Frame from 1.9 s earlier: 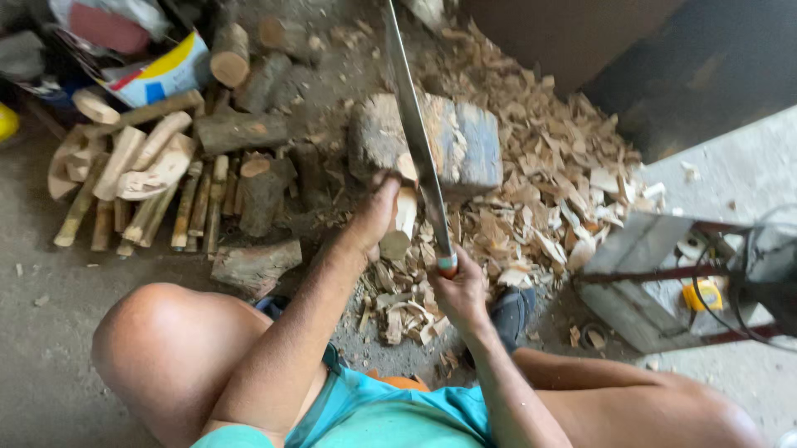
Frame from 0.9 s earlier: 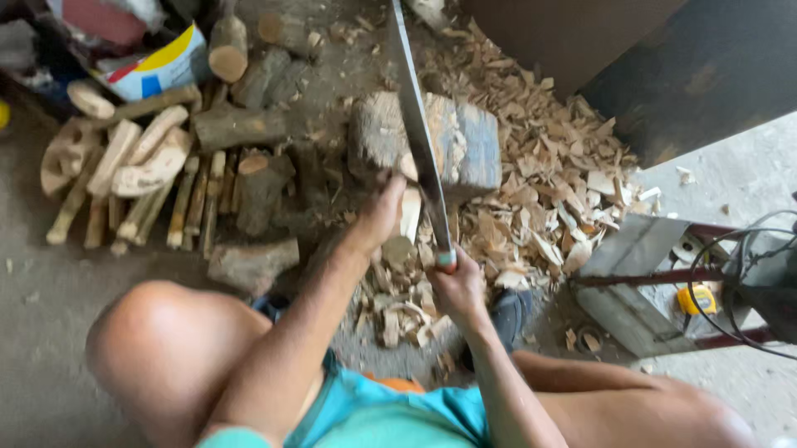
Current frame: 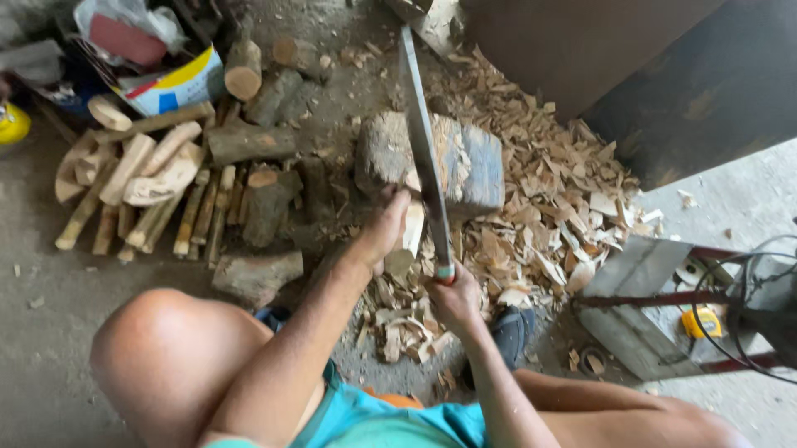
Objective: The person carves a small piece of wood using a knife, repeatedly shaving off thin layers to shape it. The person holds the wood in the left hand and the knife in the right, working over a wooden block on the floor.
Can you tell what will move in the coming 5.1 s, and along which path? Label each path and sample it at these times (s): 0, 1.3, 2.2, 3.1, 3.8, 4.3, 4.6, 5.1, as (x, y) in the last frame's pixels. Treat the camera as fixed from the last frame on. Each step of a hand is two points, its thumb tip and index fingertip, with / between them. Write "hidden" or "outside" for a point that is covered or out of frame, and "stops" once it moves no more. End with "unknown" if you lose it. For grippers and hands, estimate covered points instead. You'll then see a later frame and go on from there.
long machete knife: (426, 159) (469, 128) (473, 142) (444, 151) (466, 120) (458, 133) (424, 140) (431, 124)
partly carved pale wood piece: (406, 233) (400, 221) (424, 148) (400, 137) (404, 139) (398, 153) (400, 148) (402, 130)
left hand: (404, 188)/(407, 189) (399, 183)/(401, 177) (440, 173)/(426, 128) (404, 154)/(383, 118) (413, 154)/(389, 112) (403, 158)/(382, 121) (410, 158)/(383, 117) (417, 149)/(396, 108)
right hand: (428, 274)/(434, 266) (451, 255)/(458, 263) (446, 275)/(456, 281) (440, 273)/(447, 272) (453, 259)/(461, 261) (455, 268)/(461, 267) (438, 265)/(442, 255) (446, 253)/(447, 247)

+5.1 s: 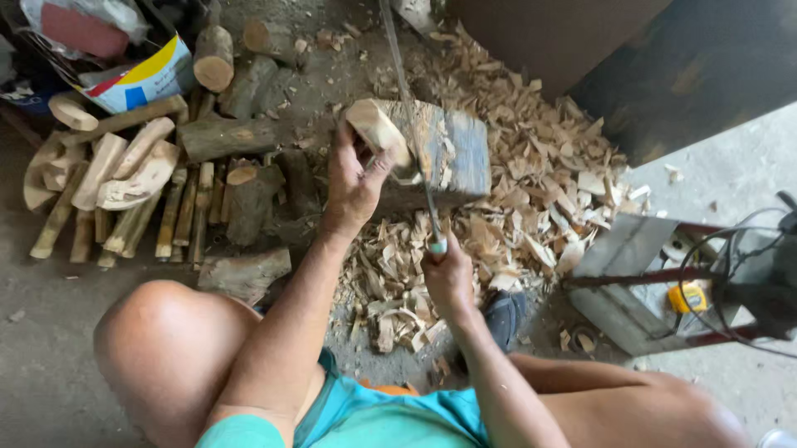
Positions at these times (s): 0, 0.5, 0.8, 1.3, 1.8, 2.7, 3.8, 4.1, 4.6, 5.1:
long machete knife: (412, 128) (441, 125) (450, 143) (414, 147) (457, 132) (440, 157) (406, 135) (426, 138) (465, 135) (440, 134)
partly carved pale wood piece: (381, 138) (384, 152) (372, 162) (369, 149) (368, 139) (364, 159) (358, 139) (365, 149) (364, 154) (365, 156)
left hand: (397, 156)/(375, 116) (389, 158)/(366, 120) (368, 154)/(348, 127) (376, 159)/(357, 130) (362, 157)/(344, 128) (366, 154)/(345, 127) (360, 153)/(337, 120) (363, 150)/(344, 123) (362, 155)/(341, 128) (361, 154)/(341, 129)
right hand: (435, 256)/(435, 250) (438, 257)/(445, 258) (446, 269)/(454, 268) (431, 271)/(435, 268) (441, 269)/(451, 264) (434, 275)/(436, 267) (423, 266)/(426, 258) (438, 253)/(444, 255) (439, 258)/(441, 255) (434, 253)/(437, 250)

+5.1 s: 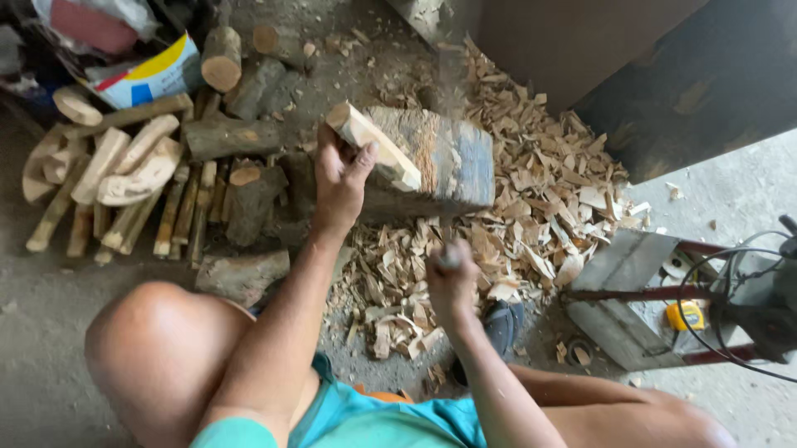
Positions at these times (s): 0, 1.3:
long machete knife: (450, 128) (472, 120)

